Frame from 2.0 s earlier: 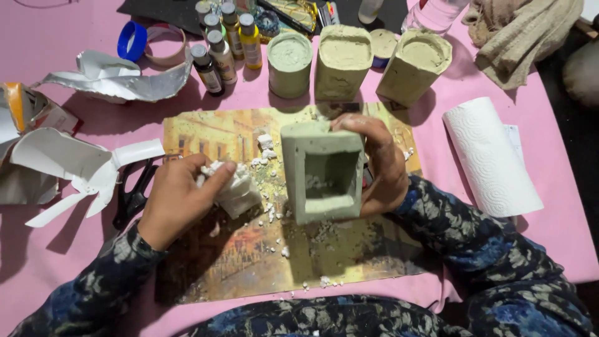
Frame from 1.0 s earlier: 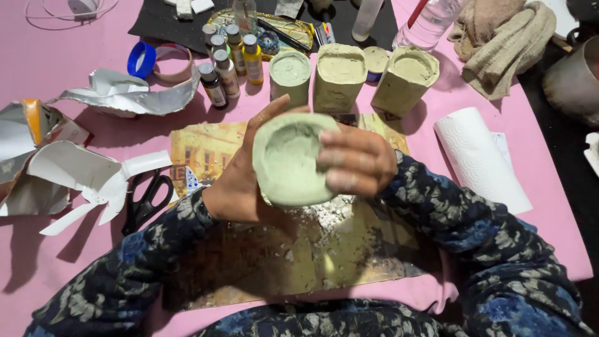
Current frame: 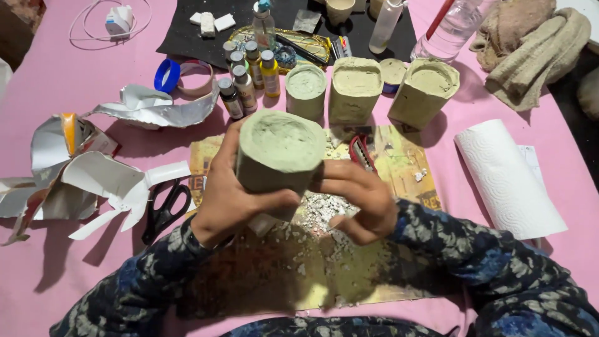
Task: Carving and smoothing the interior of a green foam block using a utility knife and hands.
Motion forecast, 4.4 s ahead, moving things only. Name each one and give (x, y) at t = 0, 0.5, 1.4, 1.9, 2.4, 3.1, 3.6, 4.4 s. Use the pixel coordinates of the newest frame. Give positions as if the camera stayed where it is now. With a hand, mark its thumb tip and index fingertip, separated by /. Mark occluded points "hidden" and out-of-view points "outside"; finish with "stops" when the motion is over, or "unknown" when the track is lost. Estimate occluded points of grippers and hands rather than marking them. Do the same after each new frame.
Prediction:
green block with rectangular niche: (279, 161) (293, 164) (292, 165) (286, 155) (249, 170) (268, 189) (280, 191) (290, 181)
white styrofoam chunk: (262, 225) hidden hidden hidden (264, 226) (329, 154) stops
left hand: (299, 202)/(265, 117) (314, 218)/(282, 120) (309, 213)/(274, 121) (304, 209)/(277, 113) (193, 161)/(254, 149) (227, 199)/(271, 171) (233, 157)/(305, 164) (243, 155)/(304, 158)
right hand: (338, 219)/(325, 184) (305, 244)/(294, 192) (310, 218)/(301, 194) (345, 193)/(347, 189) (280, 215)/(253, 206) (329, 210)/(319, 190) (277, 268)/(271, 214) (268, 245)/(285, 201)

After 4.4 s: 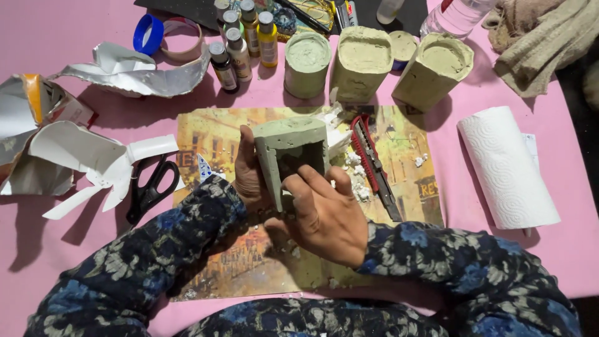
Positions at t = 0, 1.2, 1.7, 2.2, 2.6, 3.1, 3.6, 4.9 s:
green block with rectangular niche: (291, 157) (289, 153) (288, 157) (276, 152) (285, 155) (284, 155) (291, 157) (289, 158)
left hand: (240, 127)/(305, 133) (242, 132)/(296, 129) (244, 133)/(299, 132) (226, 126)/(280, 122) (241, 147)/(283, 146) (258, 153)/(284, 137) (254, 161)/(286, 129) (258, 165)/(291, 123)
right hand: (266, 225)/(286, 180) (301, 189)/(292, 188) (295, 213)/(292, 196) (339, 226)/(345, 202) (309, 225)/(305, 186) (298, 223)/(310, 165) (299, 222)/(300, 172) (288, 230)/(280, 184)

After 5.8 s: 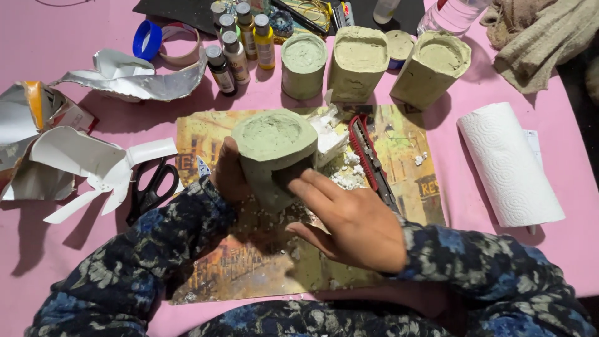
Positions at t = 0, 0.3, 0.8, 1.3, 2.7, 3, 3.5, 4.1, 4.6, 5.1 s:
green block with rectangular niche: (275, 154) (280, 158) (278, 156) (280, 158) (266, 146) (263, 141) (268, 152) (281, 174) (282, 171) (280, 167)
pile of white foam crumbs: (348, 176) (348, 176) (348, 176) (348, 176) (323, 190) (327, 190) (338, 200) stops
left hand: (225, 137)/(278, 130) (235, 153)/(279, 132) (231, 149)/(277, 131) (237, 153)/(278, 131) (249, 153)/(270, 110) (220, 125)/(267, 105) (210, 102)/(276, 110) (226, 122)/(282, 134) stops
right hand: (293, 231)/(294, 189) (290, 256)/(297, 215) (298, 250)/(304, 203) (303, 258)/(300, 213) (320, 263)/(313, 234) (327, 249)/(315, 223) (338, 297)/(302, 271) (332, 164)/(305, 113) (291, 152)/(265, 104) (325, 156)/(314, 117)

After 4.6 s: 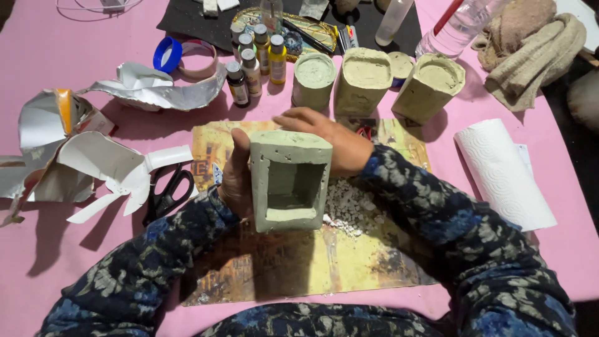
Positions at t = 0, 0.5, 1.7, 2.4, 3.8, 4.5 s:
green block with rectangular niche: (290, 180) (289, 176) (302, 197) (286, 239) (285, 234) (301, 219)
left hand: (235, 132)/(294, 144) (236, 133)/(290, 142) (322, 240)/(280, 132) (292, 274)/(285, 197) (288, 283)/(270, 192) (302, 250)/(291, 189)
right hand: (299, 162)/(277, 117) (332, 166)/(322, 130) (308, 258)/(342, 165) (411, 47)/(410, 40) (385, 16)/(395, 5) (349, 184)/(342, 184)

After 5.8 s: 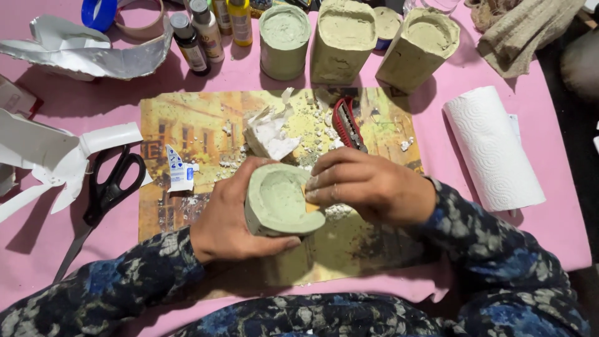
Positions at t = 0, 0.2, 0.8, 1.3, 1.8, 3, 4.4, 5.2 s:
small piece of sandpaper: (311, 200) (309, 206) (305, 211) (309, 212) (299, 203) (303, 210) (295, 229) (302, 219)
left hand: (292, 245)/(281, 168) (291, 244)/(280, 166) (286, 244)/(280, 168) (283, 245)/(281, 169) (283, 247)/(281, 172) (280, 244)/(280, 168) (283, 248)/(282, 172) (288, 252)/(285, 174)
right hand: (335, 201)/(310, 199) (332, 211)/(308, 207) (327, 206)/(308, 207) (329, 203)/(312, 205) (320, 209)/(302, 198) (323, 203)/(310, 205) (329, 226)/(300, 221) (326, 218)/(309, 223)

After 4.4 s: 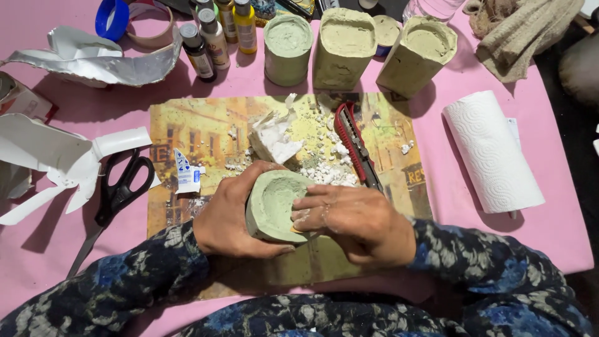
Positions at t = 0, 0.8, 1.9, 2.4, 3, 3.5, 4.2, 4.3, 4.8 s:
small piece of sandpaper: (298, 227) (305, 218) (296, 217) (296, 227) (294, 227) (297, 221) (299, 205) (300, 202) (301, 192)
left hand: (286, 247)/(286, 174) (291, 251)/(289, 175) (286, 249)/(288, 176) (286, 253)/(287, 176) (279, 249)/(287, 177) (280, 247)/(288, 174) (276, 245)/(284, 174) (276, 244)/(283, 174) (294, 236)/(271, 158)
right hand: (331, 225)/(303, 219) (328, 218)/(312, 222) (327, 213)/(301, 212) (322, 239)/(297, 225) (318, 227)/(301, 225) (323, 221)/(303, 216) (353, 168)/(336, 177) (366, 162)/(351, 158) (329, 190)/(308, 189)

